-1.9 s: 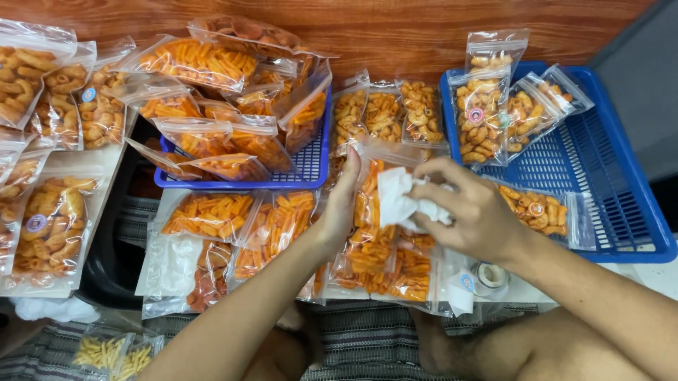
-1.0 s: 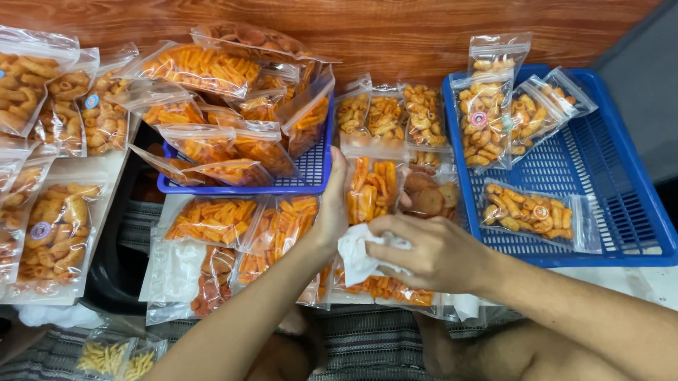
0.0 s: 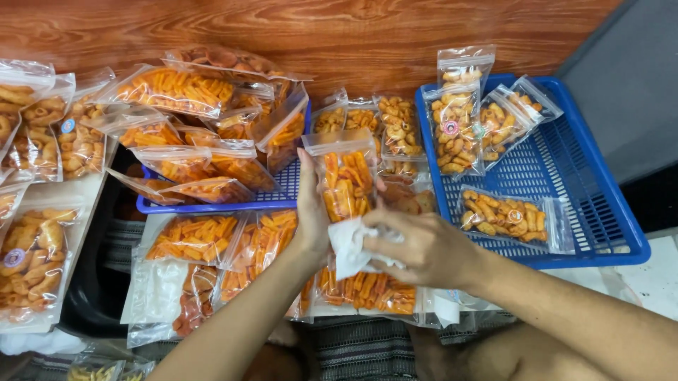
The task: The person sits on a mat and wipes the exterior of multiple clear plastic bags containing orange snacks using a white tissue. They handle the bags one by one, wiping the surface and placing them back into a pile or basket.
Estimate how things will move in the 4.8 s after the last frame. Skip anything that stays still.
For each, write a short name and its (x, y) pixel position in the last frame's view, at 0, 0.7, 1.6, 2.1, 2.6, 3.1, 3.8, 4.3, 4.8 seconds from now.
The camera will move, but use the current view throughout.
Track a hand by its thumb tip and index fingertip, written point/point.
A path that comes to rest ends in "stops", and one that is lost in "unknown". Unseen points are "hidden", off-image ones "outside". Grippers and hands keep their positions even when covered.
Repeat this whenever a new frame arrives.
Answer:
crumpled white tissue: (355, 247) (389, 219) (401, 196) (362, 197) (348, 187) (366, 191) (363, 195) (351, 214) (350, 212)
small clear bag of orange snack sticks: (345, 193) (398, 151) (377, 162) (341, 159) stops
large clear bag of orange snack sticks: (285, 133) (285, 133) (285, 133) (295, 113) (309, 132) (344, 179) (351, 233) (353, 236) (347, 237)
left hand: (296, 152)/(377, 160) (394, 149)/(378, 139) (371, 183)/(377, 143) (290, 144)/(287, 104) (295, 124)/(291, 119) (277, 135)/(281, 150) (286, 179)/(346, 162) (297, 176)/(333, 173) (331, 169)/(370, 169)
right hand: (367, 256)/(359, 246) (392, 227)/(392, 212) (404, 194)/(399, 179) (366, 197)/(361, 184) (352, 185)/(345, 169) (370, 193)/(362, 168) (391, 208)/(367, 178) (361, 245)/(342, 216) (361, 228)/(340, 211)

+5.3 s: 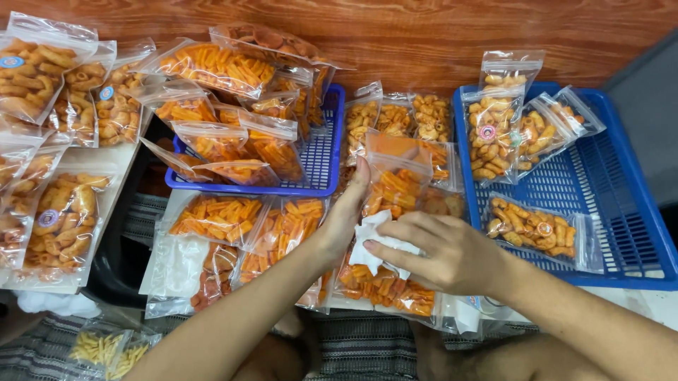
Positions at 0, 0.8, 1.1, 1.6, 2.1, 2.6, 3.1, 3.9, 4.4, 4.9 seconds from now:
crumpled white tissue: (378, 242) (382, 245) (376, 246) (384, 240) (413, 204) (418, 178) (408, 200) (404, 205) (408, 222) (411, 209)
large clear bag of orange snack sticks: (387, 212) (367, 188) (362, 183) (371, 185) (381, 200) (383, 213) (377, 210) (382, 174) (387, 180) (384, 179)
left hand: (369, 139)/(410, 152) (304, 128)/(329, 139) (301, 133)/(310, 132) (309, 141)/(312, 133) (330, 146)/(346, 139) (377, 143)/(417, 136) (371, 171)/(399, 164) (374, 165)/(363, 153) (388, 180)/(382, 145) (364, 163)/(378, 153)
right hand: (393, 258)/(372, 248) (402, 255)/(370, 250) (394, 260)/(374, 244) (395, 256)/(383, 240) (409, 224)/(406, 206) (416, 191)/(413, 180) (401, 208)/(391, 191) (409, 220)/(398, 206) (403, 235)/(395, 219) (410, 221)/(400, 207)

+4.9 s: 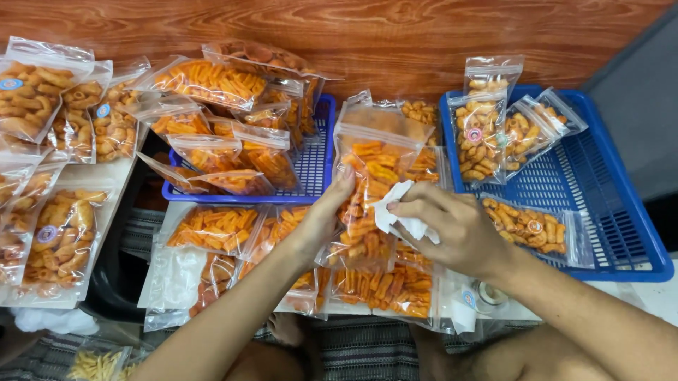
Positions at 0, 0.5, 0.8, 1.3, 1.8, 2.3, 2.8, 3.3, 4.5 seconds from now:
crumpled white tissue: (398, 212) (404, 214) (409, 192) (386, 210) (377, 222) (356, 242) (372, 229) (365, 247) (377, 240)
large clear bag of orange snack sticks: (373, 185) (377, 201) (376, 204) (381, 209) (380, 197) (377, 185) (363, 180) (351, 180) (363, 179)
left hand: (351, 170)/(365, 160) (356, 171)/(389, 172) (343, 160)/(385, 164) (356, 152)/(378, 159) (345, 161)/(369, 172) (339, 158)/(352, 169) (334, 153)/(395, 168) (339, 162)/(376, 154) (341, 158)/(360, 150)
right hand: (398, 224)/(387, 211) (401, 233)/(391, 219) (407, 209)/(397, 195) (389, 226)/(374, 213) (380, 241)/(366, 227) (375, 257)/(348, 243) (384, 243)/(364, 233) (381, 252)/(363, 251) (381, 252)/(366, 240)

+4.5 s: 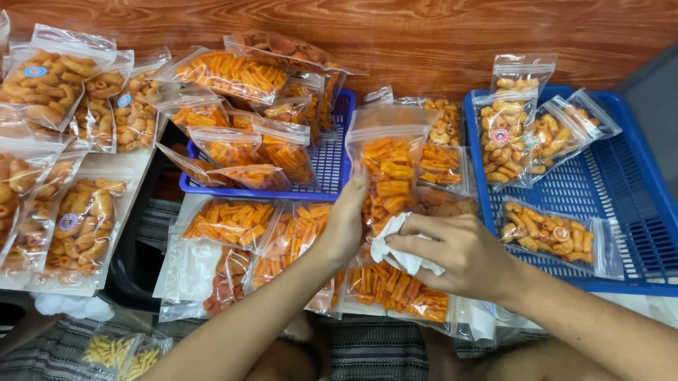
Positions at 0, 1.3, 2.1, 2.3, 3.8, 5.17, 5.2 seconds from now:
crumpled white tissue: (397, 243) (415, 208) (442, 211) (425, 221) (456, 213) (482, 207) (475, 216)
large clear bag of orange snack sticks: (386, 180) (395, 214) (404, 202) (405, 187) (425, 146) (458, 163) (460, 165)
left hand: (366, 157)/(382, 150) (380, 162)/(403, 160) (357, 178)/(387, 182) (355, 164)/(375, 168) (385, 161)/(423, 118) (440, 144)/(438, 143) (436, 143)/(439, 148)
right hand: (401, 256)/(386, 242) (408, 220)/(403, 205) (433, 214)/(431, 204) (420, 232)/(415, 225) (445, 223)/(457, 205) (468, 216)/(469, 205) (466, 222)/(468, 211)

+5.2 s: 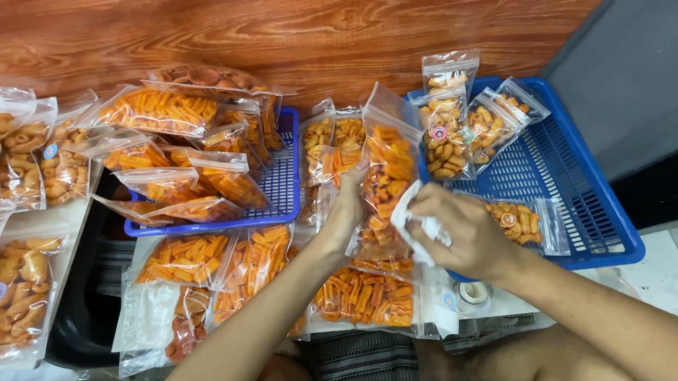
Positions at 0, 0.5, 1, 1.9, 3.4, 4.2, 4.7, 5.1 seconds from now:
crumpled white tissue: (415, 220) (414, 208) (410, 210) (418, 199) (311, 230) (295, 251) (328, 222) (331, 214)
large clear bag of orange snack sticks: (389, 175) (375, 157) (386, 172) (388, 169) (399, 169) stops
small clear bag of orange snack sticks: (161, 185) (161, 185) (161, 185) (161, 185) (185, 194) (281, 229) (314, 246) (323, 252)
left hand: (361, 157)/(378, 157) (367, 136)/(352, 121) (371, 137)/(401, 167) (381, 187)/(368, 140) (233, 218)/(220, 198) (242, 194)/(303, 222) (273, 184)/(330, 184) (303, 188)/(344, 183)
right hand: (408, 227)/(408, 217) (406, 212)/(408, 201) (404, 217)/(404, 209) (410, 196)/(407, 183) (299, 230)/(297, 219) (311, 268)/(275, 240) (343, 246)/(325, 224) (338, 235)/(320, 218)

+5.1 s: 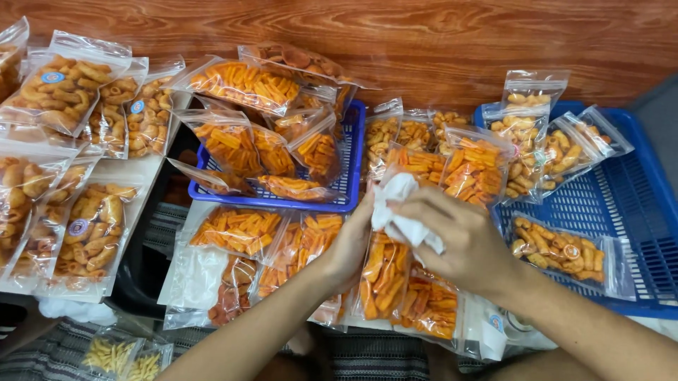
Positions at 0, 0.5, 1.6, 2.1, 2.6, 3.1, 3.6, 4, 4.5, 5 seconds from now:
crumpled white tissue: (400, 212) (398, 226) (387, 259) (388, 244) (415, 212) (400, 217) (386, 234) (400, 231) (393, 262) (403, 244)
small clear bag of orange snack sticks: (387, 249) (385, 230) (372, 208) (391, 209) (394, 234) (391, 238) (379, 235) (372, 233) (376, 221) (370, 205)
left hand: (374, 181)/(411, 184) (372, 170)/(417, 202) (340, 156)/(406, 191) (369, 162)/(417, 201) (380, 172)/(429, 176) (382, 183)/(419, 205) (353, 175)/(368, 173) (334, 174)/(350, 172) (335, 168)/(354, 164) (330, 157)/(337, 152)
right hand: (403, 234)/(390, 214) (396, 247)/(386, 223) (400, 272)/(377, 261) (413, 260)/(378, 242) (436, 229)/(411, 204) (411, 238)/(395, 215) (396, 255)/(384, 235) (402, 249)/(394, 232) (400, 276)/(390, 265) (410, 260)/(395, 244)

